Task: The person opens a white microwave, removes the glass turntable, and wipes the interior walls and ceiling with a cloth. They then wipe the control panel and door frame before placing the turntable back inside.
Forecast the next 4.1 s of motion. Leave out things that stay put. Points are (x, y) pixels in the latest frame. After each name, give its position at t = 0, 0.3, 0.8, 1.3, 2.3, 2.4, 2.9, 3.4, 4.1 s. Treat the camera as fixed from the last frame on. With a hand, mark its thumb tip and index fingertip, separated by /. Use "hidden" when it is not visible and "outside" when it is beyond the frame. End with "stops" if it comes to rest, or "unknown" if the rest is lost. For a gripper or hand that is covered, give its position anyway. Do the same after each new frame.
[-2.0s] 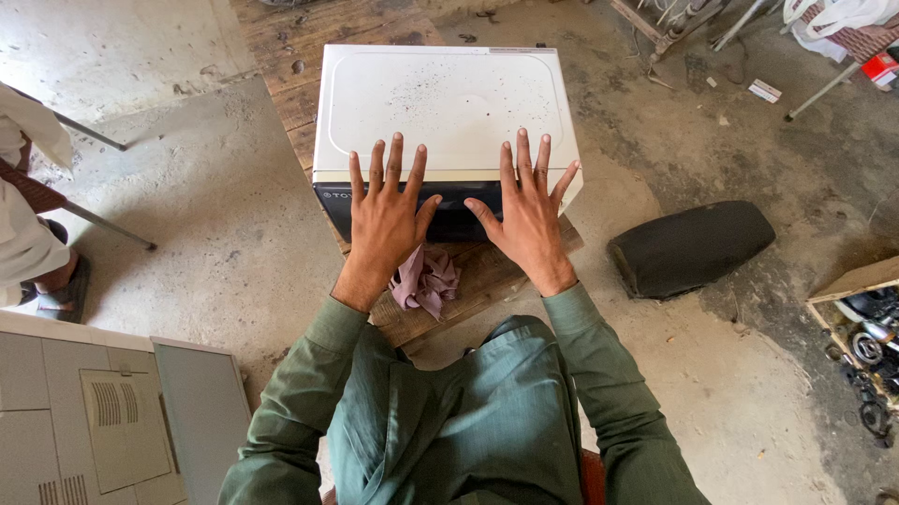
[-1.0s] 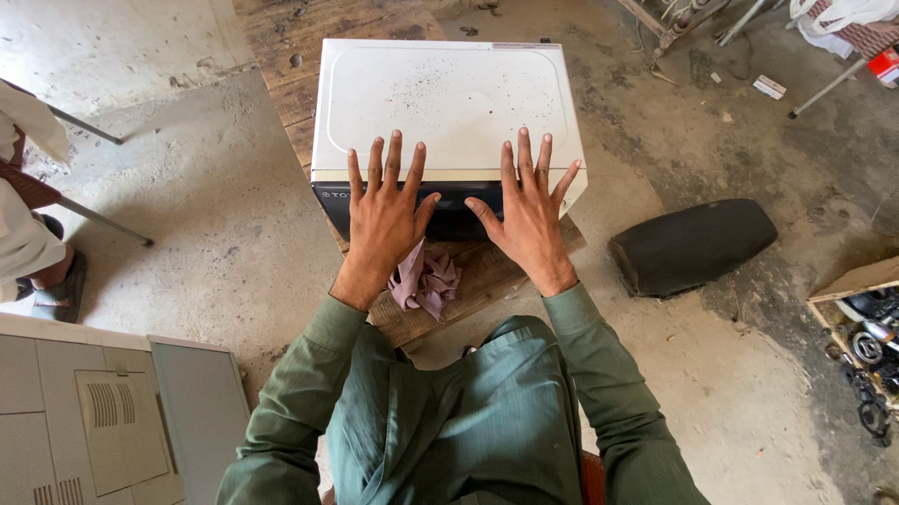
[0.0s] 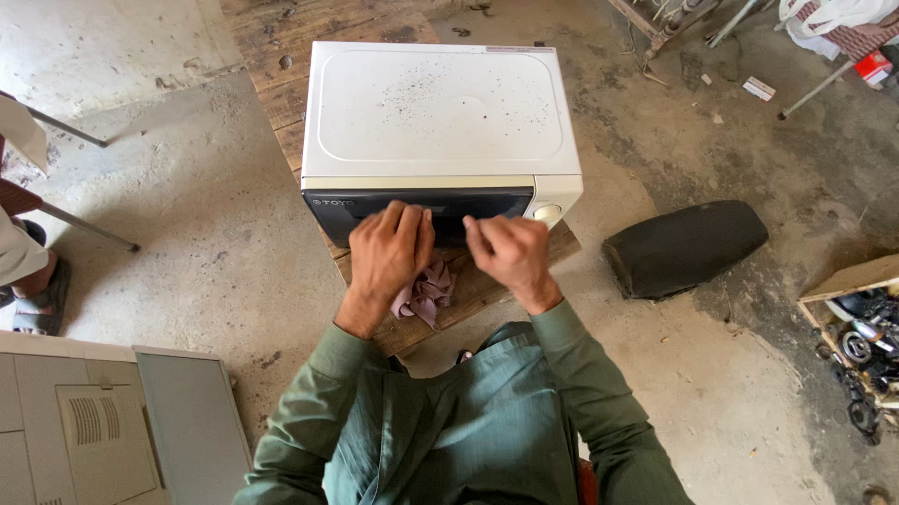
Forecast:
black-windowed microwave door: (435, 216) (435, 216) (435, 216) (435, 216) (435, 216) (435, 216) (435, 216) (406, 215) (403, 222)
pinkish-purple cloth: (426, 292) (426, 292) (422, 243) (451, 241) (442, 246) (442, 249) (443, 256) (444, 270) (466, 339)
left hand: (426, 212)/(416, 224) (421, 241)/(408, 252) (442, 270)/(413, 231) (452, 275)/(457, 228) (443, 275)/(411, 224) (442, 276)/(408, 225) (442, 281)/(408, 231) (446, 292)/(406, 242) (465, 356)/(456, 325)
right hand: (468, 227)/(485, 245) (445, 251)/(462, 269) (463, 221)/(466, 232) (515, 213)/(555, 189) (502, 224)/(510, 213) (501, 225)/(508, 216) (502, 225)/(514, 210) (516, 224)/(518, 210) (492, 269)/(491, 252)

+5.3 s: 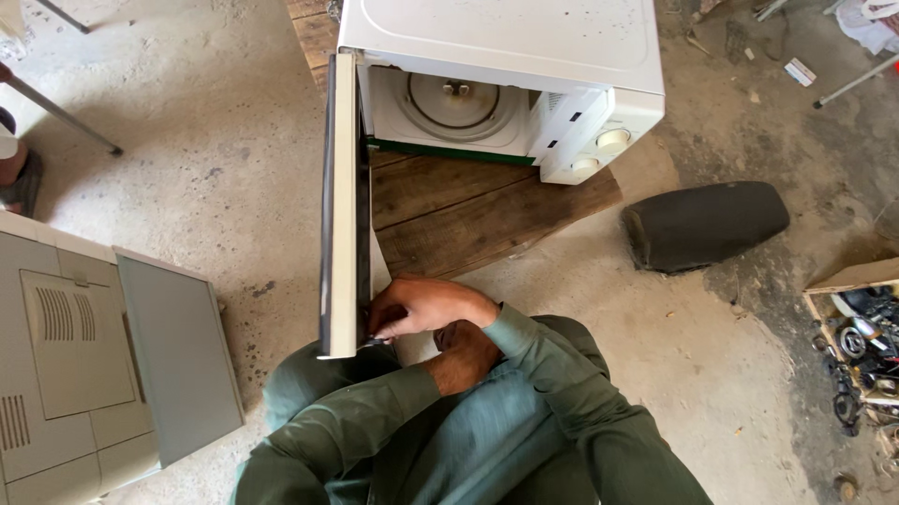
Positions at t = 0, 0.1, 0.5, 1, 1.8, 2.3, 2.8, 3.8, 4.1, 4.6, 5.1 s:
black-windowed microwave door: (347, 203) (341, 207) (322, 209) (319, 195) stops
pinkish-purple cloth: (444, 338) (445, 334) (456, 289) (473, 214) (470, 148) (478, 174) (478, 165) (418, 144) (393, 135) (396, 137) (400, 137)
round glass turntable plate: (455, 95) (455, 95) (455, 95) (455, 95) (455, 95) (455, 95) (455, 95) (454, 91) (463, 128) (458, 194) (446, 193)
left hand: (473, 360)/(471, 355) (481, 355)/(481, 350) (486, 316)/(486, 299) (474, 231)/(471, 201) (474, 139)/(483, 141) (462, 170)/(476, 165) (454, 155)/(462, 149) (410, 132)/(414, 128) (387, 127)/(392, 126) (388, 125)/(392, 122) (392, 123)/(398, 119)
right hand: (380, 338)/(374, 334) (373, 339)/(366, 333) (352, 342)/(338, 333) (471, 157)/(466, 154) (488, 161)/(485, 157) (487, 173)/(476, 138) (512, 122)/(503, 121) (492, 121)/(491, 120) (500, 169)/(502, 166) (496, 236)/(499, 233) (483, 235)/(489, 233)

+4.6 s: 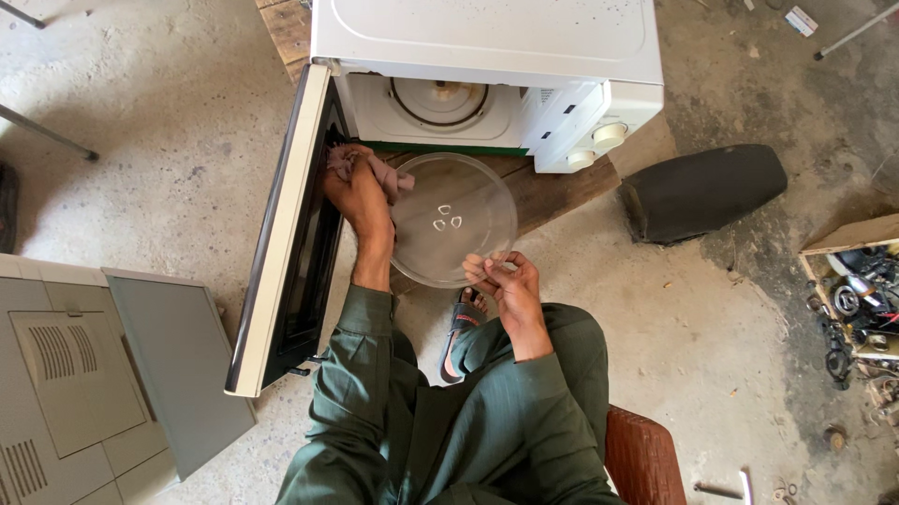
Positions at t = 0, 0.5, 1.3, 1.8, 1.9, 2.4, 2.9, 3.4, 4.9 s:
pinkish-purple cloth: (374, 170) (379, 169) (384, 169) (391, 164) (393, 165) (390, 161) (387, 170) (377, 169) (454, 168)
thin brown roller ring: (438, 98) (438, 98) (438, 98) (438, 98) (438, 98) (425, 96) (448, 122) (447, 200) (431, 210)
left hand: (364, 156)/(368, 153) (369, 153)/(375, 150) (377, 153)/(381, 152) (386, 150)/(389, 148) (385, 150)/(390, 148) (385, 147)/(390, 146) (379, 154)/(384, 151) (373, 157)/(374, 156) (452, 158)/(436, 136)
right hand: (489, 261)/(493, 256) (476, 256)/(481, 252) (477, 246)/(482, 255) (494, 167)/(497, 174) (482, 138)/(482, 136) (459, 117)/(452, 113) (480, 158)/(473, 154) (489, 246)/(473, 242) (485, 175)/(485, 154)

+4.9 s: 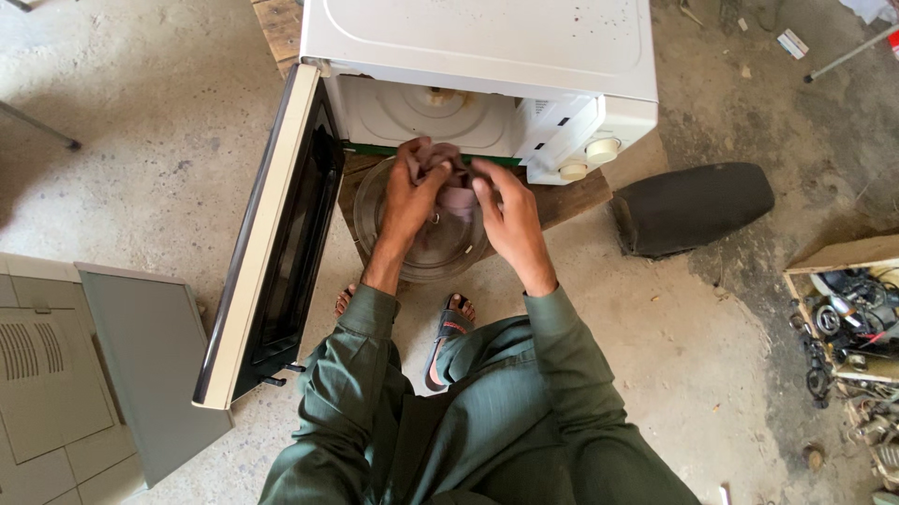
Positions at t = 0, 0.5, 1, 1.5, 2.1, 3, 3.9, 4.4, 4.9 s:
pinkish-purple cloth: (445, 175) (454, 175) (505, 189) (476, 167) (457, 112) hidden (399, 109) (456, 113) (466, 159)
left hand: (443, 165)/(428, 141) (426, 140)/(453, 137) (453, 144)/(468, 167) (435, 157)/(442, 153) (412, 154)/(420, 156) (398, 148)/(414, 151) (385, 145)/(410, 152) (386, 148)/(408, 155) (463, 157)/(458, 147)
right hand: (476, 184)/(477, 162) (465, 173)/(462, 137) (521, 182)/(512, 158) (499, 169)/(485, 138) (471, 114)/(462, 94) (478, 108)/(486, 100) (400, 111)/(404, 113) (447, 137)/(446, 124) (468, 192)/(461, 160)

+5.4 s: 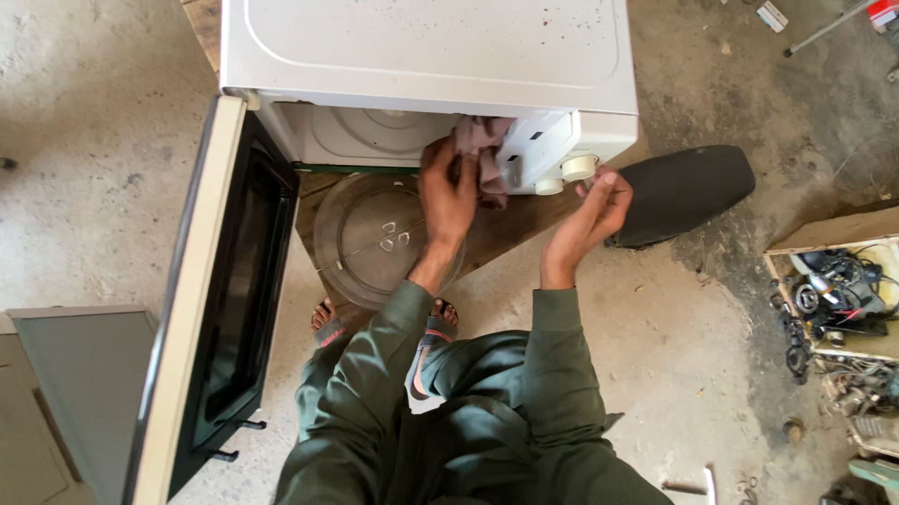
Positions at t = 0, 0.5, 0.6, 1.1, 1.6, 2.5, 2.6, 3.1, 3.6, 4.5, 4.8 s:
pinkish-purple cloth: (480, 151) (491, 136) (484, 137) (472, 130) (459, 124) (336, 119) (322, 119) (425, 196) (426, 147) (381, 134) (468, 135)
left hand: (470, 151)/(460, 124) (475, 123)/(479, 122) (472, 153)/(471, 152) (445, 114)/(445, 109) (446, 109)/(449, 101) (372, 118)/(376, 115) (374, 126)/(378, 123) (426, 201)/(426, 185) (351, 178)/(359, 169) (343, 179)/(355, 171) (338, 181)/(348, 172)
right hand: (612, 181)/(597, 174) (613, 180)/(609, 171) (611, 179)/(609, 169) (601, 185)/(614, 176) (522, 196)/(532, 188) (465, 196)/(466, 190) (461, 196)/(461, 191) (435, 221)/(434, 175) (462, 134)/(456, 121) (407, 115)/(417, 121) (483, 122)/(475, 101)

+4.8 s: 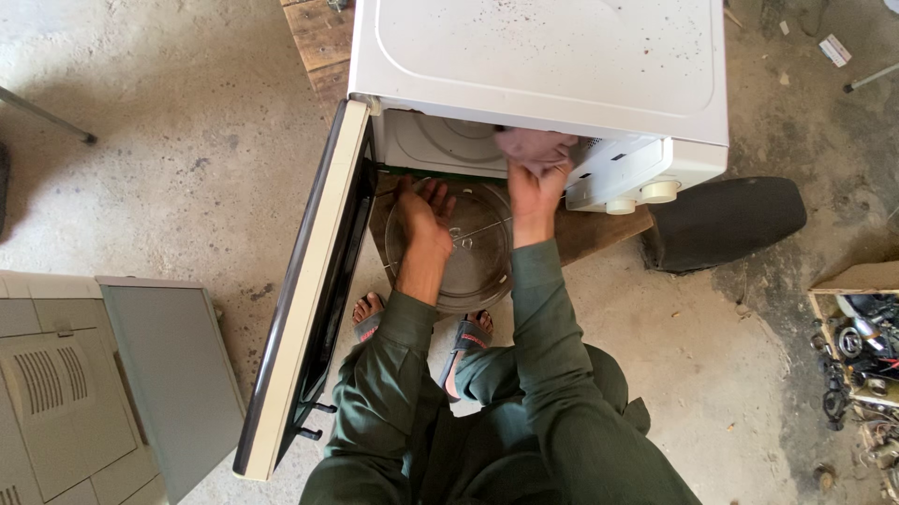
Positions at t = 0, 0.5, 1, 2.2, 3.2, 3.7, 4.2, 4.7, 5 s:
pinkish-purple cloth: (534, 147) (461, 138) (394, 129) (404, 131) (414, 134) (517, 141) (522, 148) (531, 154) (536, 157)
left hand: (403, 182)/(409, 174) (397, 187)/(395, 174) (396, 191)/(387, 172) (399, 188)/(393, 175) (395, 185)/(383, 169) stops
right hand: (552, 136)/(544, 115) (433, 85)/(430, 85) (394, 135)/(395, 121) (418, 158)/(389, 139) (415, 137)/(409, 137) (507, 157)/(499, 147) (495, 169)/(496, 161) (499, 119)/(505, 115) (490, 143)/(510, 121)

